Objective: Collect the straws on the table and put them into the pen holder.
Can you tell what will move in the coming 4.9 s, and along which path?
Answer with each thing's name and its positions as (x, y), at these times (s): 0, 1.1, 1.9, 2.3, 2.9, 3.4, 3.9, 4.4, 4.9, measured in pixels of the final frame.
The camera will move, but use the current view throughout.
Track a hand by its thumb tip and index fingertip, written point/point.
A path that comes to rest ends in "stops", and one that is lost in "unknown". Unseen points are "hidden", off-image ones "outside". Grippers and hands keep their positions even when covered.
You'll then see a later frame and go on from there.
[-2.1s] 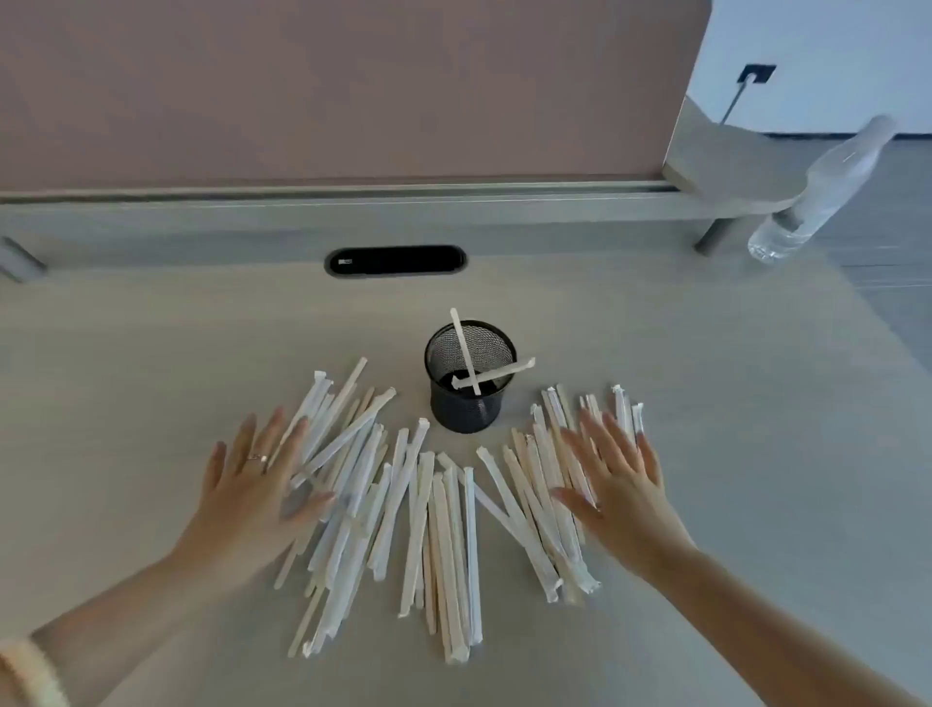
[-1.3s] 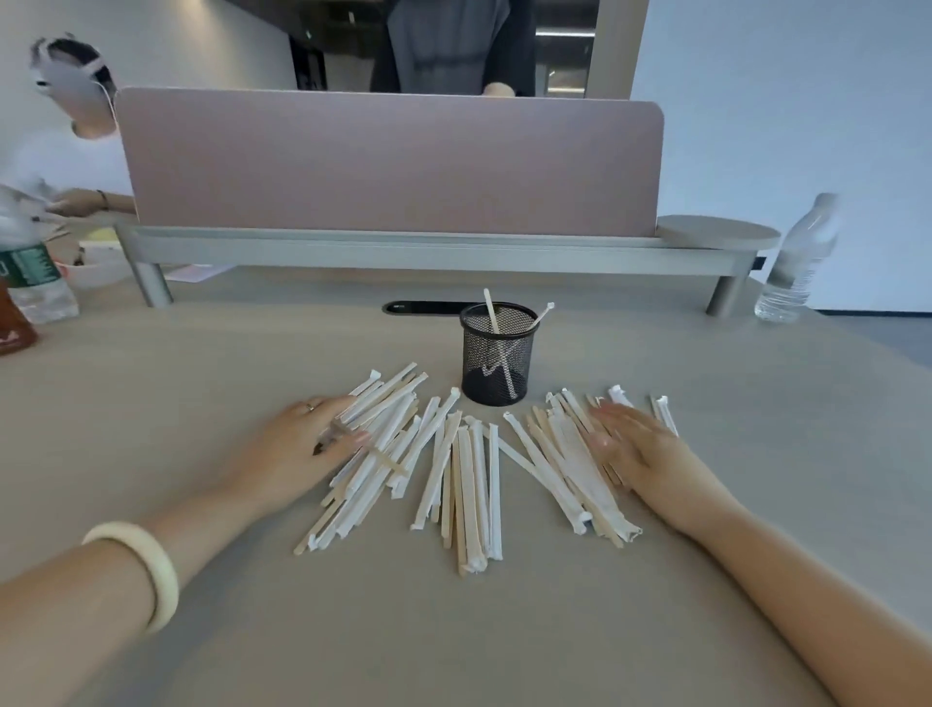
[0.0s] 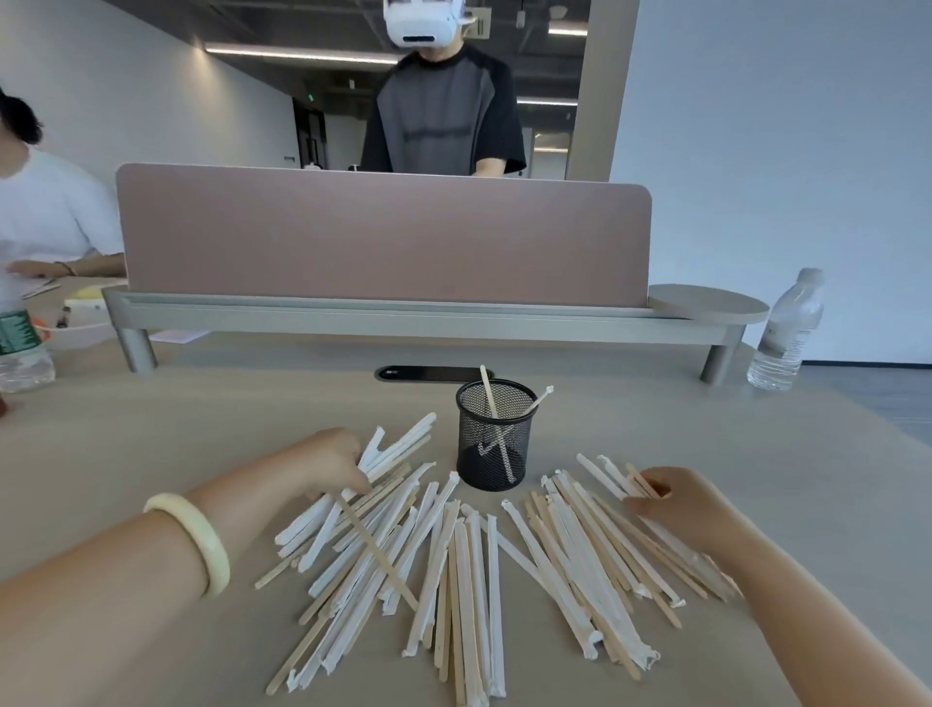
bunch of white wrapped straws: (347, 484) (398, 431) (402, 458) (436, 328) (473, 412) (481, 408) stops
bunch of wrapped straws: (663, 528) (596, 433) (583, 469) (598, 443) (623, 418) (608, 389) (555, 382) (529, 401) (512, 408)
left hand: (368, 487)/(346, 476) (421, 390)/(425, 419) (447, 412)/(408, 461) (422, 263)/(449, 306) (475, 344)/(465, 332) (507, 446)/(490, 395) (508, 454)/(501, 400) stops
right hand: (629, 502)/(637, 509) (579, 381)/(582, 437) (563, 397)/(562, 436) (608, 387)/(597, 433) (638, 367)/(615, 405) (628, 349)/(614, 370) (568, 341)/(557, 365) (507, 357)/(520, 343) (532, 341)/(518, 321)

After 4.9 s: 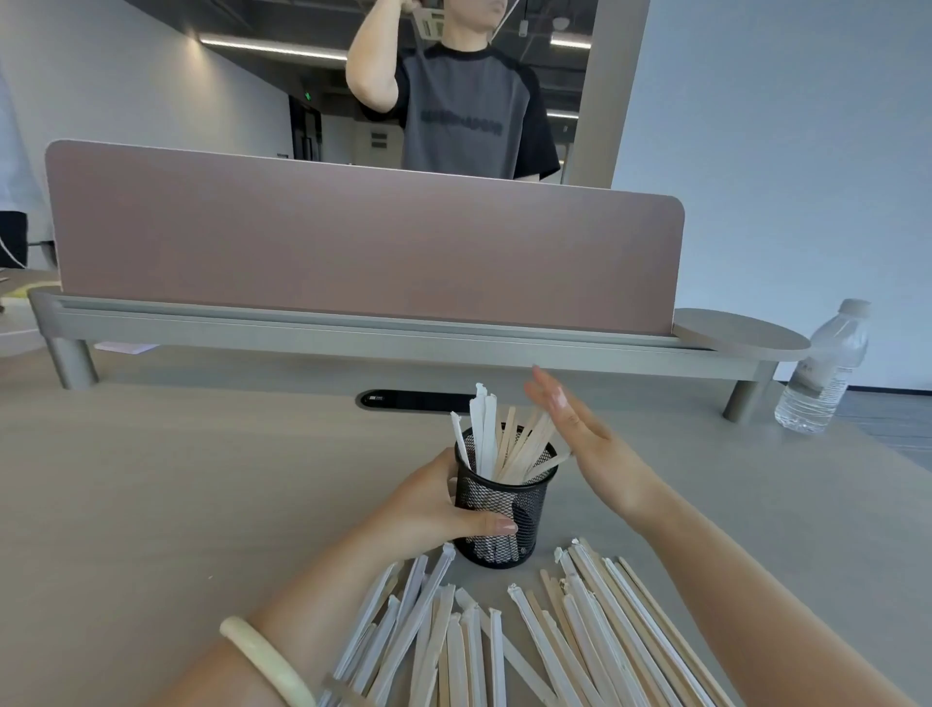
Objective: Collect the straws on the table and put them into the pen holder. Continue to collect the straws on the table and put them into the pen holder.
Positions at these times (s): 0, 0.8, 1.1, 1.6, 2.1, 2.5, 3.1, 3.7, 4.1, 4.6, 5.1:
small bunch of wrapped straws: (655, 627) (664, 650) (670, 636) (670, 514) (655, 527) (583, 385) (541, 448) (518, 468) (518, 468) hidden hidden
bunch of white and tan straws: hidden hidden hidden hidden hidden hidden hidden hidden hidden (309, 624) (319, 646)
bunch of wrapped straws: hidden hidden hidden hidden hidden hidden hidden hidden (631, 673) (631, 673) (654, 680)
left hand: (514, 526)/(502, 450) (524, 535)/(510, 454) (525, 535)/(508, 455) (518, 533)/(496, 455) (518, 533)/(499, 450) (519, 532)/(496, 451) (520, 529)/(496, 447) (519, 530)/(493, 446) (511, 540)/(480, 448) (366, 660)/(319, 560) (359, 619)/(334, 601)
right hand: (556, 389)/(533, 357) (641, 616)/(659, 605) (634, 604)/(649, 596) (647, 490)/(623, 468) (639, 500)/(618, 491) (580, 343)/(569, 335) (532, 421)/(513, 431) (543, 407)/(532, 365) (593, 469)/(596, 424) (565, 674)/(608, 627) (613, 666)/(619, 620)

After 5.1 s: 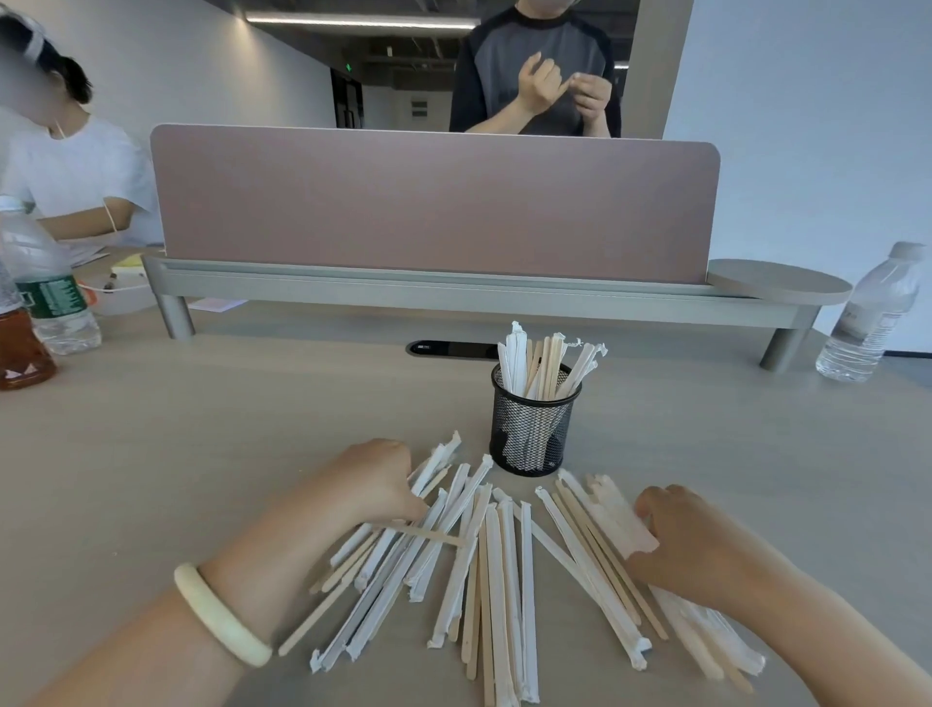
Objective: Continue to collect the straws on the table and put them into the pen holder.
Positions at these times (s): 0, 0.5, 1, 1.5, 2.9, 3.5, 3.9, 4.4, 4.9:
bunch of white and tan straws: (386, 518) (402, 490) (399, 393) (443, 435) (492, 333) (507, 379) (516, 392) (511, 386) (511, 386)
bunch of wrapped straws: (667, 576) (670, 557) (677, 478) (626, 472) (648, 461) (658, 447) (668, 398) (607, 348) (569, 379)
left hand: (416, 503)/(397, 488) (417, 463)/(407, 469) (408, 380)/(414, 375) (496, 410)/(472, 456) (489, 262)/(528, 293) (536, 351)/(518, 322) (511, 327)/(518, 308) (546, 442)/(526, 389) (542, 436)/(522, 392)
right hand: (624, 545)/(633, 516) (631, 532)/(619, 526) (657, 450)/(633, 425) (591, 402)/(622, 463) (667, 393)/(645, 442) (674, 384)/(658, 426) (687, 340)/(668, 374) (615, 307)/(614, 334) (542, 352)/(578, 307)

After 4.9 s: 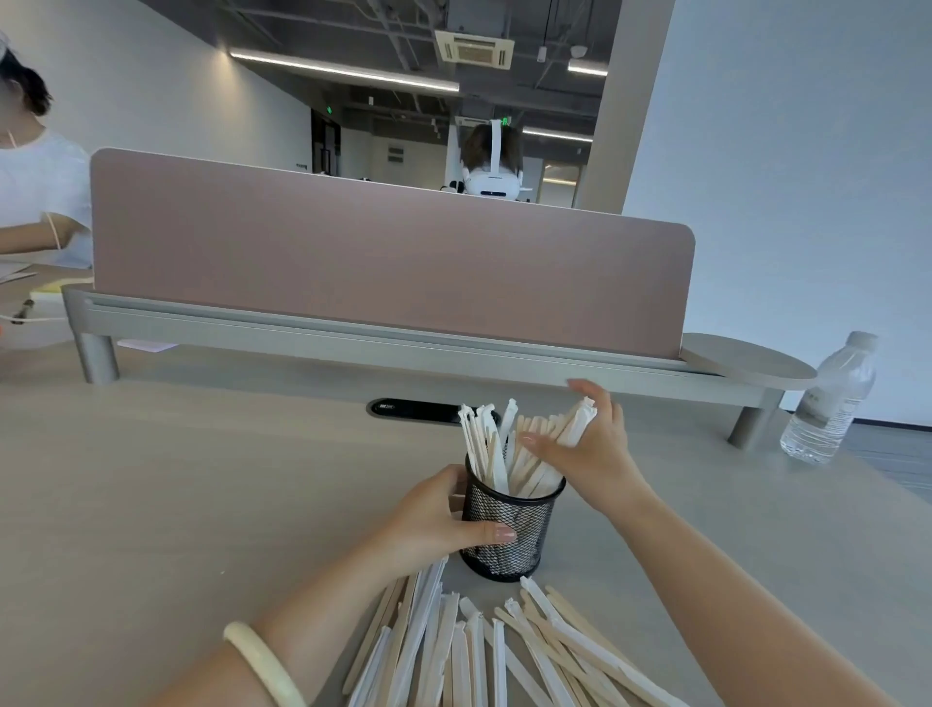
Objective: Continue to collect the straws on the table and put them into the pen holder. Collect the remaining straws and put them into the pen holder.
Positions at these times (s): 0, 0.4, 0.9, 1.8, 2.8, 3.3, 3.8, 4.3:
bunch of wrapped straws: (549, 466) (534, 478) (534, 478) hidden hidden hidden hidden hidden
bunch of white and tan straws: hidden (385, 669) (385, 669) outside (369, 637) (360, 554) (408, 548) (432, 597)
bunch of wrapped straws: (582, 652) (582, 652) (582, 652) (589, 661) (595, 646) (612, 615) (616, 569) (612, 589)
left hand: (519, 539)/(496, 476) (517, 538)/(494, 478) (421, 652)/(387, 514) (443, 641)/(417, 608) (401, 601)/(405, 587) (430, 463)/(414, 490) (475, 504)/(470, 481) (493, 518)/(476, 592)
right hand: (521, 434)/(558, 383) (556, 408)/(554, 365) (589, 671)/(599, 535) (585, 668)/(585, 635) (587, 653)/(582, 642) (560, 589)/(595, 619) (585, 523)/(592, 564) (572, 537)/(589, 570)

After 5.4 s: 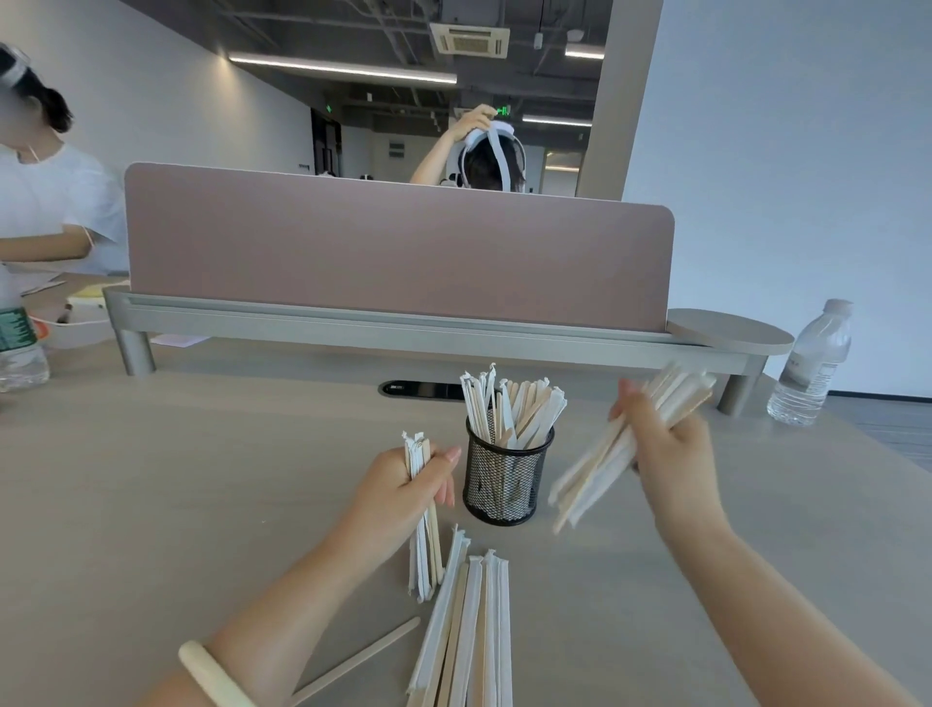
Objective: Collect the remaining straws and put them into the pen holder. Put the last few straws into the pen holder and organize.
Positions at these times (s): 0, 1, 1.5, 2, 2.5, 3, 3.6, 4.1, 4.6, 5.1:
bunch of white and tan straws: (422, 515) (419, 508) (418, 507) (397, 457) (443, 379) (474, 429) (467, 436) hidden hidden hidden
bunch of wrapped straws: (631, 443) (545, 425) (530, 436) (517, 435) hidden hidden hidden hidden hidden hidden
small bunch of wrapped straws: (438, 620) (438, 620) (438, 620) (438, 620) (438, 620) (438, 620) (438, 620) (438, 620) (438, 613) (407, 574)
bunch of wrapped straws: (482, 634) (482, 634) (482, 634) (482, 634) (482, 634) (482, 634) (482, 634) (482, 634) (532, 659) (578, 601)
left hand: (453, 446)/(442, 505) (448, 441)/(434, 496) (450, 435)/(429, 490) (401, 373)/(403, 438) (431, 316)/(442, 361) (494, 371)/(493, 366) (485, 466)/(495, 437) (351, 675)/(341, 616) (463, 624)/(410, 603) (400, 579)/(407, 549)
right hand: (622, 381)/(613, 428) (526, 392)/(523, 367) (527, 383)/(538, 354) (479, 413)/(566, 340) (515, 388)/(499, 396) (518, 395)/(494, 398) (506, 476)/(508, 430) (450, 618)/(498, 539) (491, 627)/(519, 539) (568, 593)/(561, 566)

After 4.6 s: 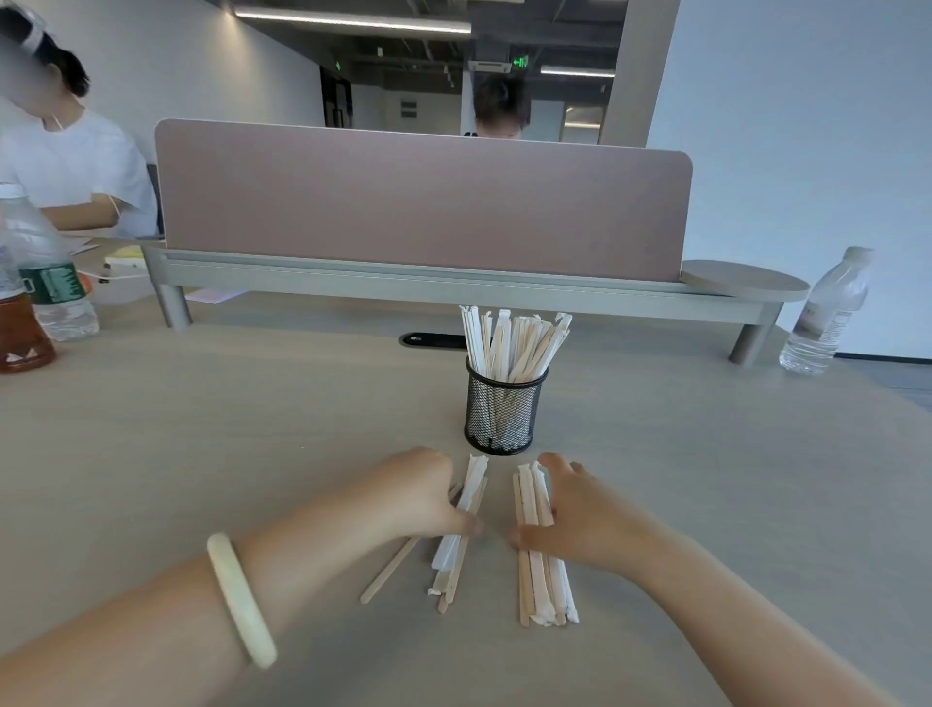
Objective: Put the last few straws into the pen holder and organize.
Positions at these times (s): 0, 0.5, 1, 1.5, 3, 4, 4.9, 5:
small bunch of wrapped straws: (459, 528) (430, 498) (408, 472) (425, 437) (421, 446) (452, 352) hidden hidden
bunch of wrapped straws: (542, 544) (582, 509) (604, 467) (586, 456) (546, 373) (537, 373) hidden hidden
left hand: (481, 528)/(435, 511) (425, 494)/(431, 472) (440, 448)/(433, 455) (469, 390)/(448, 442) (431, 392)/(431, 445) (471, 306)/(466, 294) (484, 317)/(485, 293) (486, 320)/(485, 290)
right hand: (506, 530)/(532, 463) (576, 509)/(570, 487) (553, 434)/(573, 450) (550, 402)/(562, 430) (540, 352)/(553, 314) (490, 435)/(510, 378) (532, 337)/(525, 305) (529, 337)/(526, 299)

